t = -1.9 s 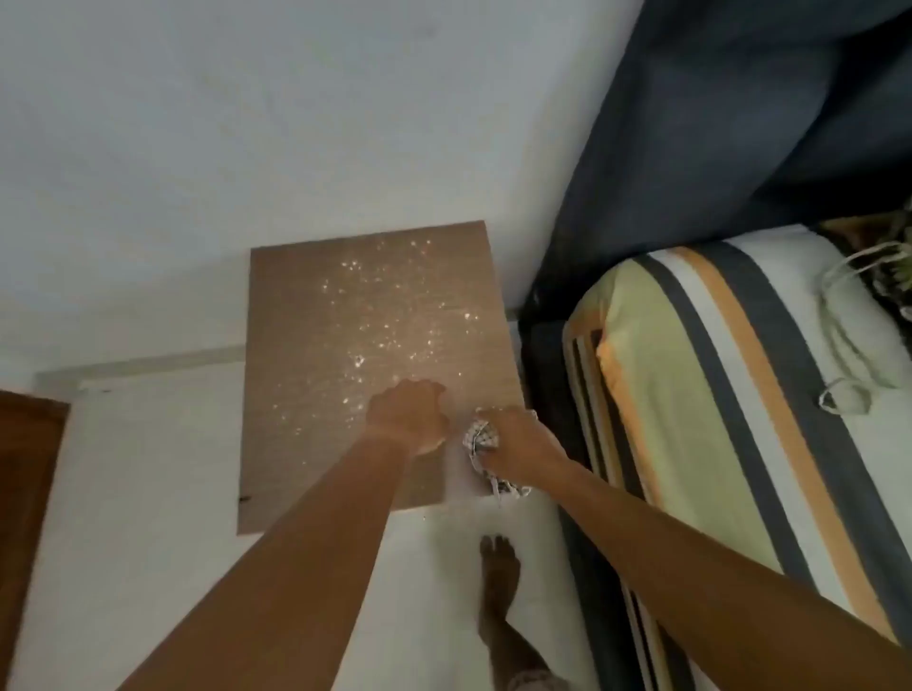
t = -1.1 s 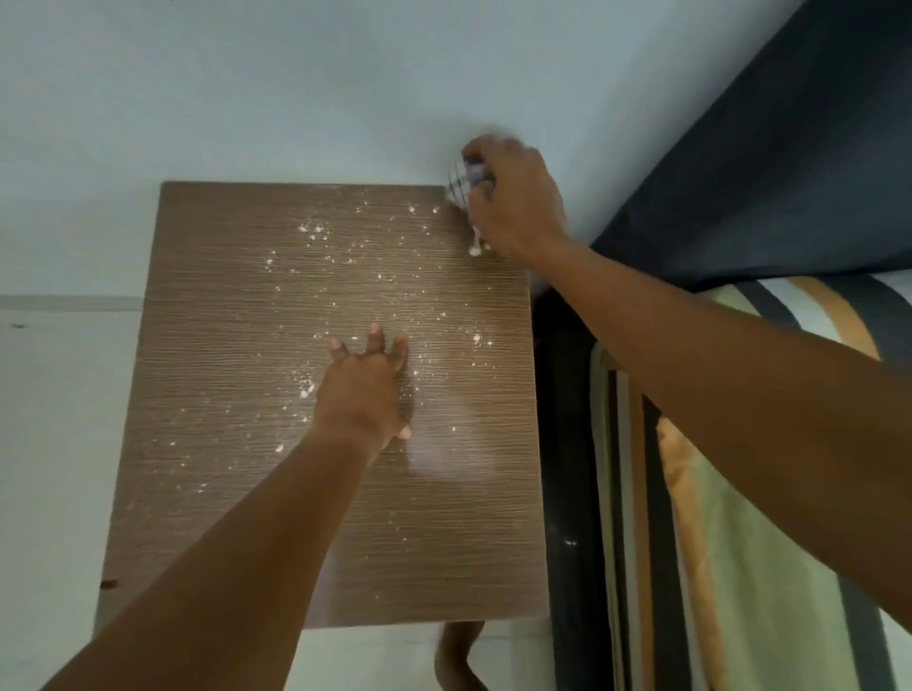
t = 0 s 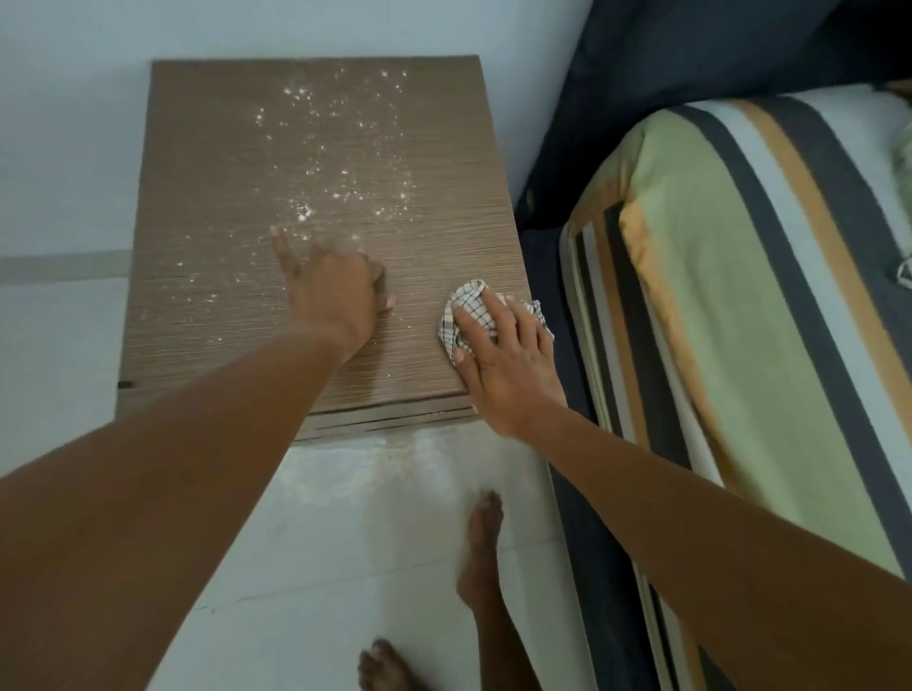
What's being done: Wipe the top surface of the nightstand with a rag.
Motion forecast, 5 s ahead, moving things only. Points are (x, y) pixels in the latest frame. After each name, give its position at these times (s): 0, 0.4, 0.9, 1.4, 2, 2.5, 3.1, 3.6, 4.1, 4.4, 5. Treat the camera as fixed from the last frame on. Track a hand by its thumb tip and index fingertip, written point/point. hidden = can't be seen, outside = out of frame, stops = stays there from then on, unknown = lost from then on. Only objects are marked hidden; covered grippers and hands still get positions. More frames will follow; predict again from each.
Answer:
checkered rag: (472, 313) (448, 388) (445, 102) (360, 72) (378, 249) (382, 401) (385, 167) (344, 66) (313, 112) (318, 251) (309, 427)
left hand: (389, 298)/(372, 298) (403, 319)/(368, 302) (358, 246)/(346, 196) (354, 238)/(343, 188) (348, 233)/(328, 195) (333, 341)/(302, 331) (310, 260)/(297, 245) (299, 224)/(268, 172) (296, 226)/(267, 170) (279, 235)/(256, 206) (257, 361)/(240, 333)
right hand: (461, 347)/(459, 308) (471, 405)/(437, 378) (453, 101)/(447, 60) (362, 81)/(363, 46) (396, 263)/(367, 233) (412, 418)/(364, 390) (407, 181)/(378, 135) (328, 85)/(335, 51) (322, 138)/(303, 111) (335, 280)/(308, 260) (358, 443)/(298, 444)

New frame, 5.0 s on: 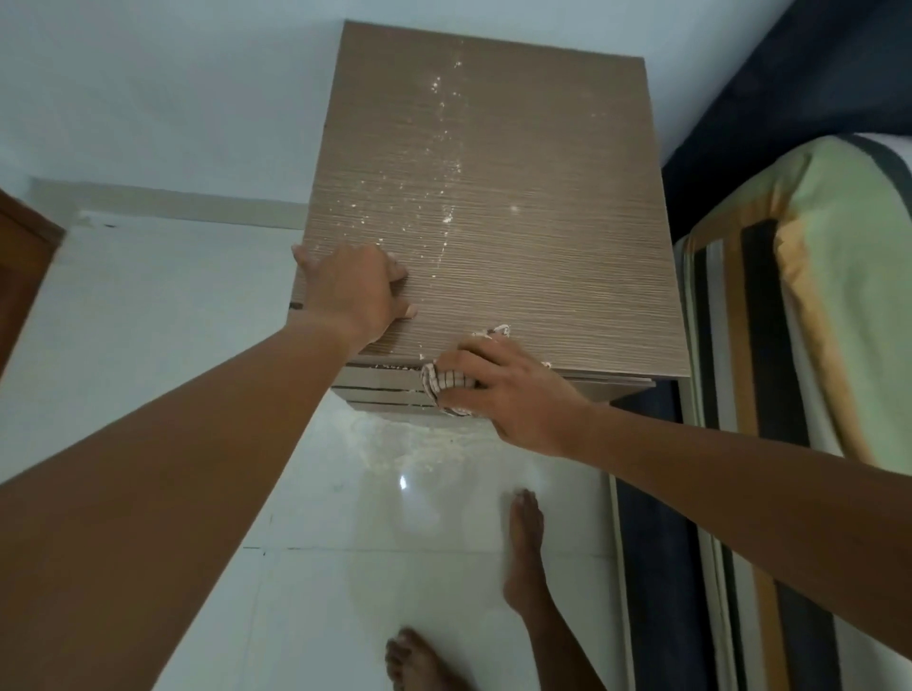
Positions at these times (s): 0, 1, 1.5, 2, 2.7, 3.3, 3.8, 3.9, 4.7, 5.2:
checkered rag: (450, 379) (457, 46) (423, 116) (403, 289) (402, 247) (401, 30) (359, 65) (358, 92) (342, 369) (355, 101)
left hand: (419, 305)/(401, 278) (413, 166)/(393, 141) (420, 159)/(396, 119) (371, 263)/(361, 214) (366, 269)/(349, 222) (364, 154)/(332, 124) (361, 151)/(329, 125) (351, 161)/(323, 136) (284, 336)/(283, 316) (320, 223)/(306, 205)
right hand: (492, 404)/(440, 392) (456, 59)/(457, 25) (433, 133)/(412, 97) (416, 312)/(389, 272) (433, 215)/(401, 196) (396, 44)/(398, 30) (360, 91)/(360, 73) (358, 117)/(358, 97) (385, 381)/(335, 384) (374, 131)/(344, 89)

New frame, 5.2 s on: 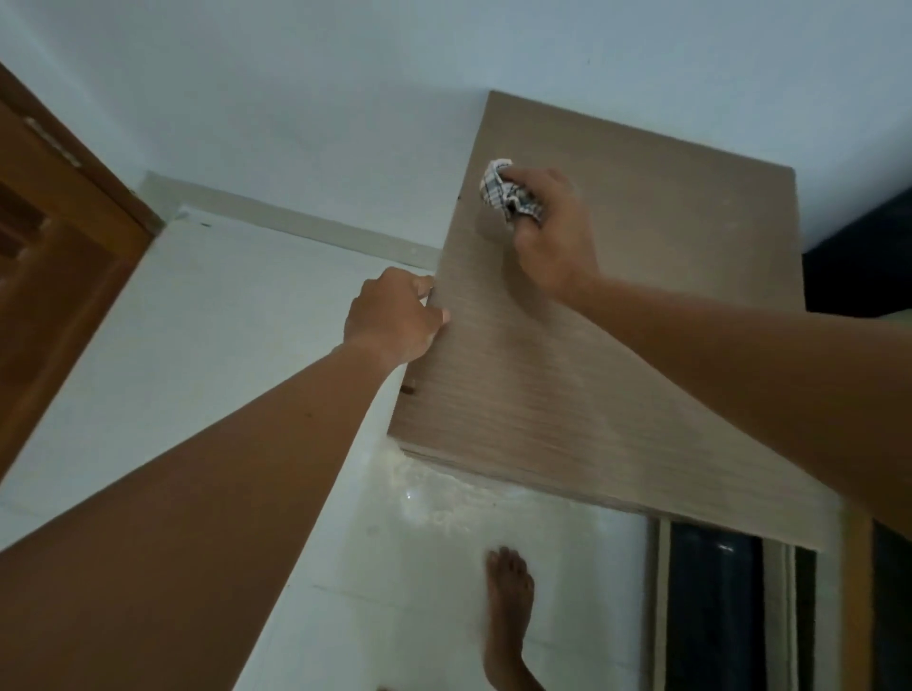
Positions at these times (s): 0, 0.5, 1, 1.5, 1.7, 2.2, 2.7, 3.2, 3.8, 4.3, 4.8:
checkered rag: (507, 192) (499, 108) (437, 234) (385, 414) (447, 411) (632, 415) (856, 485) (522, 339) (608, 178) (767, 230) (770, 393)
left hand: (447, 308)/(431, 281) (444, 295)/(437, 270) (430, 310)/(430, 296) (365, 463)/(378, 458) (406, 438)/(413, 398) (598, 472)/(582, 416) (662, 468)/(629, 401) (512, 300)/(517, 277) (586, 309)/(561, 240) (597, 312)/(549, 250) (600, 367)/(568, 324)
right hand: (521, 225)/(498, 178) (491, 124)/(498, 104) (430, 252)/(423, 239) (383, 463)/(370, 417) (445, 447)/(455, 403) (624, 437)/(635, 402) (882, 517)/(870, 493) (500, 371)/(497, 330) (596, 190)/(606, 172) (749, 236)/(767, 233) (748, 407)/(770, 384)

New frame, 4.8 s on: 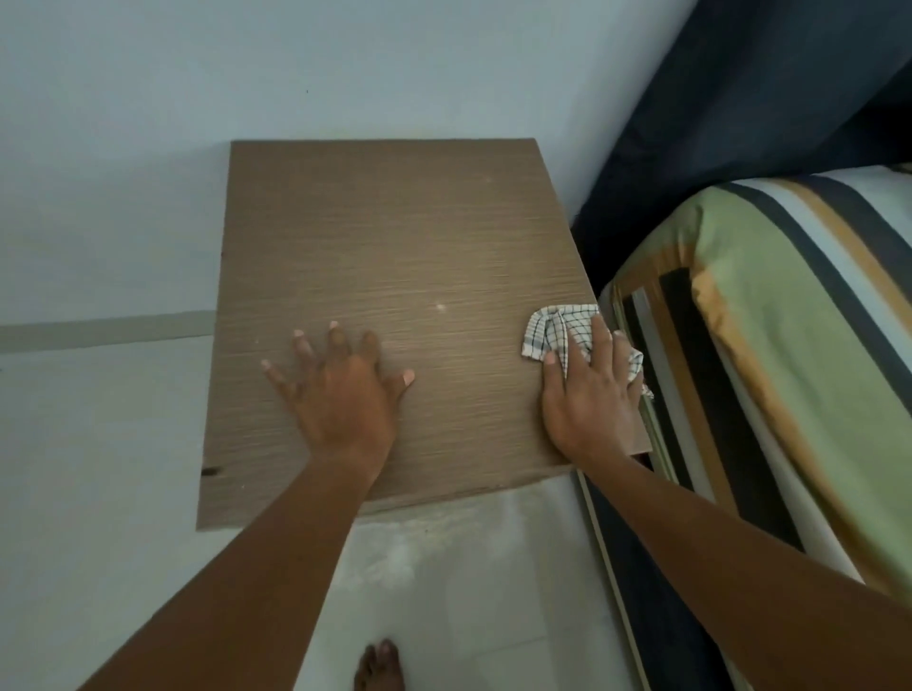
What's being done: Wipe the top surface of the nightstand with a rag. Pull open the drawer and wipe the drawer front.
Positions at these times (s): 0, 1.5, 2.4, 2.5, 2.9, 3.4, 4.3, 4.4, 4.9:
checkered rag: (567, 335) (220, 435) (470, 449) (533, 441) (657, 472) (575, 464) (549, 495) (541, 495) (537, 499)
wood-grain drawer: (438, 496) (438, 496) (438, 496) (438, 496) (438, 496) (438, 496) (438, 496) (435, 504) (429, 477)
left hand: (411, 370)/(373, 340) (217, 512)/(195, 475) (452, 519)/(434, 486) (463, 513)/(448, 481) (486, 520)/(485, 485) (471, 512)/(475, 486) (298, 563)/(246, 543) (274, 573)/(240, 551) (407, 559)/(389, 523)
right hand: (552, 354)/(568, 326) (228, 468)/(218, 422) (463, 471)/(471, 445) (519, 461)/(533, 434) (657, 480)/(646, 468) (553, 477)/(554, 448) (549, 504)/(554, 488) (543, 502)/(546, 488) (545, 500)/(544, 502)

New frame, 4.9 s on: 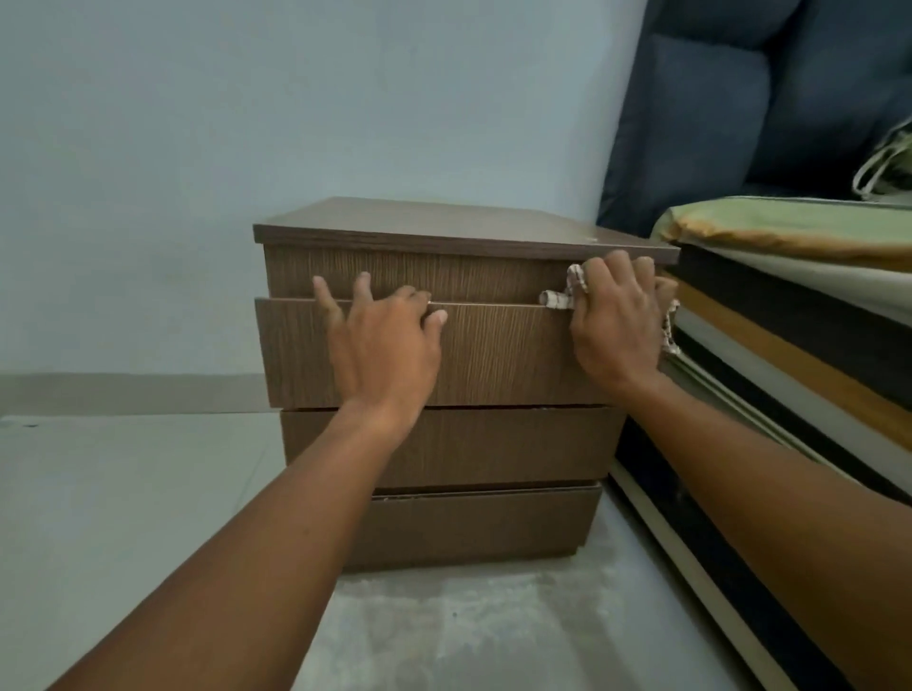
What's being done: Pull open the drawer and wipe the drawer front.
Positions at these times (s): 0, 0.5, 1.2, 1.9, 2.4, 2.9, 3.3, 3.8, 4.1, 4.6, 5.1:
checkered rag: (576, 289) (563, 300) (269, 300) (291, 363) (495, 386) (639, 315) (582, 299) (631, 410) (655, 403) (519, 391) (632, 401)
wood-grain drawer: (463, 355) (473, 354) (473, 355) (478, 355) (471, 348) (465, 352) (483, 349) stops
left hand: (441, 307)/(424, 293) (448, 311)/(443, 291) (213, 323)/(268, 319) (216, 328)/(282, 349) (407, 339)/(395, 287) (519, 306)/(517, 287) (547, 292)/(523, 292) (552, 293)/(526, 296) (538, 299)/(528, 295) (528, 295)/(520, 292) (495, 371)/(499, 323)
right hand: (583, 283)/(585, 296) (570, 279)/(567, 309) (257, 323)/(251, 292) (316, 405)/(259, 372) (522, 430)/(477, 392) (645, 339)/(662, 297) (575, 315)/(579, 300) (625, 418)/(629, 410) (645, 420)/(677, 390) (524, 448)/(530, 384) (625, 424)/(631, 403)

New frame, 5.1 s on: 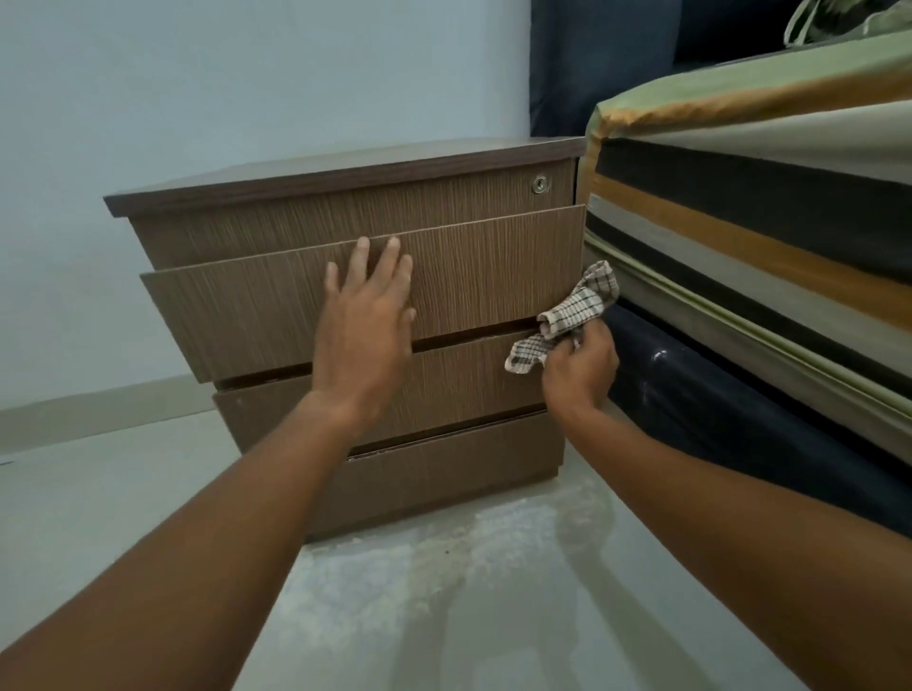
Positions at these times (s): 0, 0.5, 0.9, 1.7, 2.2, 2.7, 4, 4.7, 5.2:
checkered rag: (570, 313) (557, 325) (543, 329) (460, 390) (557, 374) (408, 472) (252, 457) (287, 448) (234, 418)
wood-grain drawer: (399, 292) (379, 286) stops
wood-grain drawer: (420, 390) (410, 393) (408, 401) (405, 414) (405, 412) (407, 406) (417, 417) (402, 418) (408, 414)
left hand: (409, 307)/(404, 256) (411, 380)/(403, 347) (388, 366)/(389, 371) (393, 378)/(399, 362) (399, 372)/(401, 364) (389, 373)/(395, 360) (182, 401)/(211, 414) (204, 414)/(228, 418) (203, 425)/(227, 425)
right hand: (567, 338)/(571, 315) (567, 349)/(564, 321) (554, 341)/(546, 316) (469, 374)/(469, 354) (567, 384)/(591, 392) (436, 447)/(427, 445) (219, 412)/(251, 407) (334, 476)/(275, 464) (266, 471)/(208, 446)

